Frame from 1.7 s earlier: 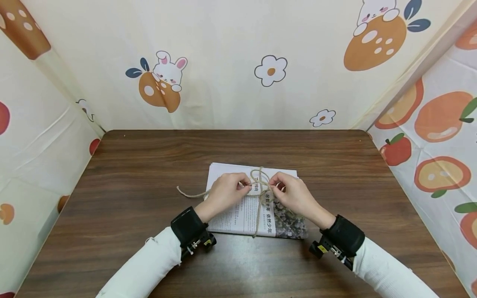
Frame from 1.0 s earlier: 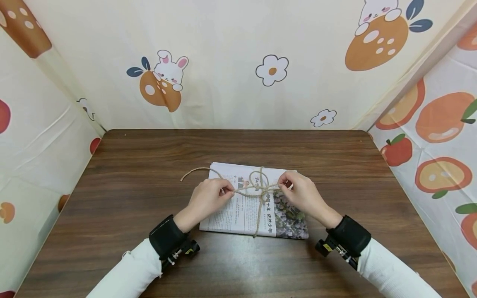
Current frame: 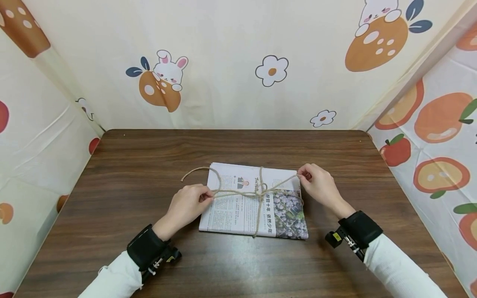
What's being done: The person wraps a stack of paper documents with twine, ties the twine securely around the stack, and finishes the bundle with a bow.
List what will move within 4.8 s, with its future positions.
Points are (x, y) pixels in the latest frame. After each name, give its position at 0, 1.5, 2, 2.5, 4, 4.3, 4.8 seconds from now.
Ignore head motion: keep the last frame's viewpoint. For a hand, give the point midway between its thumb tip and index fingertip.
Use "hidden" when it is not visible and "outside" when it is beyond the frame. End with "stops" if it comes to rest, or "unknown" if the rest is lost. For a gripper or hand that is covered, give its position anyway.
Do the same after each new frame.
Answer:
left hand: (212, 200) (199, 207) (199, 209) (200, 207) (240, 185) (241, 189) (236, 192)
right hand: (301, 177) (321, 174) (325, 174) (323, 178) (279, 193) stops

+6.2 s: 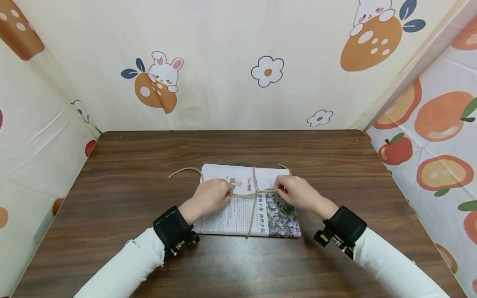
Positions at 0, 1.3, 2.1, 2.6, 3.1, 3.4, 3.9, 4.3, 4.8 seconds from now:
left hand: (228, 198) (250, 189) (253, 194) (253, 195) (254, 197) stops
right hand: (278, 192) (282, 191) (286, 185) (285, 174) (261, 167) (250, 167) (236, 174) (242, 171) (259, 182)

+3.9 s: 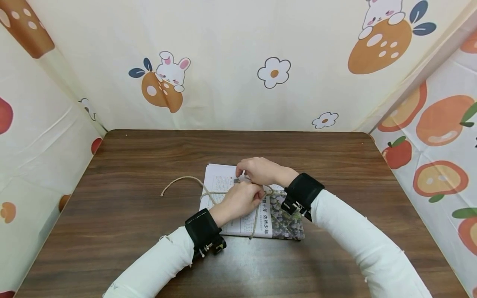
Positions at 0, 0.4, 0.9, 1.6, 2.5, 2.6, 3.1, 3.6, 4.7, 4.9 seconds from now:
left hand: (260, 199) (261, 201) (259, 201) (256, 197) (260, 183) (257, 184) (250, 189) (248, 192) (254, 202) (257, 199)
right hand: (241, 174) (247, 172) (265, 183) (263, 199) (264, 198) (265, 197) (268, 191) (271, 188) (267, 185) (265, 185)

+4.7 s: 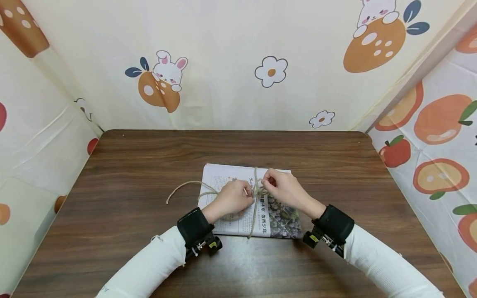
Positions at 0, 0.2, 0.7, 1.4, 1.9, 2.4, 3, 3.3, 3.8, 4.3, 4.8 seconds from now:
left hand: (252, 200) (255, 197) (260, 196) (259, 197) (258, 194) (258, 193) (260, 192) (262, 189) (258, 188) (255, 190) (255, 191)
right hand: (265, 184) (263, 183) (260, 182) (265, 188) (258, 207) (261, 203) (262, 203) (262, 202) (266, 211) (275, 212) (272, 206)

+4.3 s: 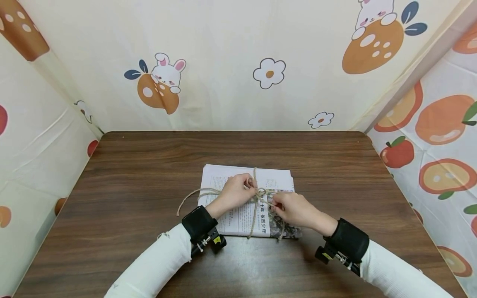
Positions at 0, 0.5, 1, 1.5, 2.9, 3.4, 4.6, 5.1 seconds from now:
left hand: (254, 190) (254, 192) (255, 192) (257, 192) (261, 197) (261, 199) (256, 193) (254, 193)
right hand: (274, 212) (272, 206) (269, 200) (267, 192) stops

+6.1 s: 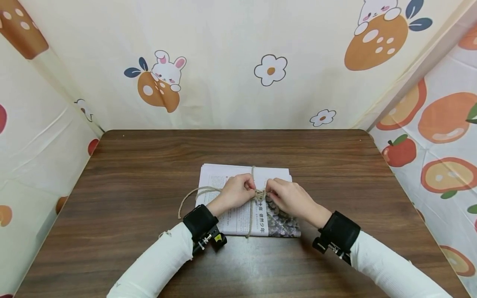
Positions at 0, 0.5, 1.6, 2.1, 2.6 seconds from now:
left hand: (253, 192) (243, 191) (233, 192) (232, 191) unknown
right hand: (270, 195) (275, 191) (279, 192) (279, 189) unknown

